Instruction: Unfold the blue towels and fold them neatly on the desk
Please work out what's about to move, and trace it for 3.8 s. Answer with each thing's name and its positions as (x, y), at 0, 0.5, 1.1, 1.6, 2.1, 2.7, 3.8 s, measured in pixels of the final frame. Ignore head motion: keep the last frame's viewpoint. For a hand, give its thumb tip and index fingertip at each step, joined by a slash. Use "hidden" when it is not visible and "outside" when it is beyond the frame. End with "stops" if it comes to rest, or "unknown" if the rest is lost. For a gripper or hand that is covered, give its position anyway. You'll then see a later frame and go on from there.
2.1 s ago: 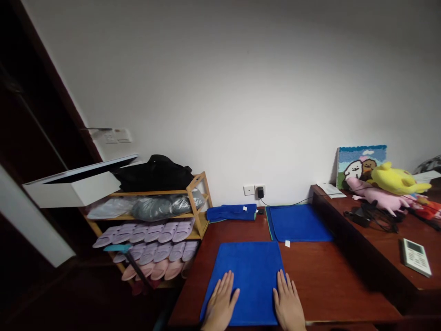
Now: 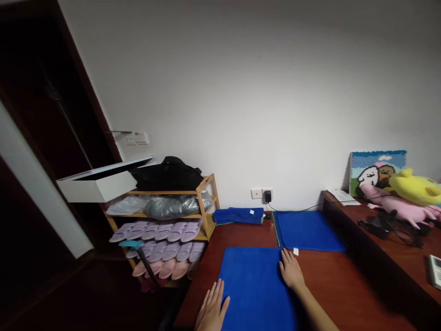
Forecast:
left hand: (227, 299)/(224, 280) (278, 263)/(276, 249) (245, 258)/(240, 247) (244, 257)/(238, 247) (272, 259)/(270, 247) (237, 256)/(235, 246) (251, 257)/(248, 244)

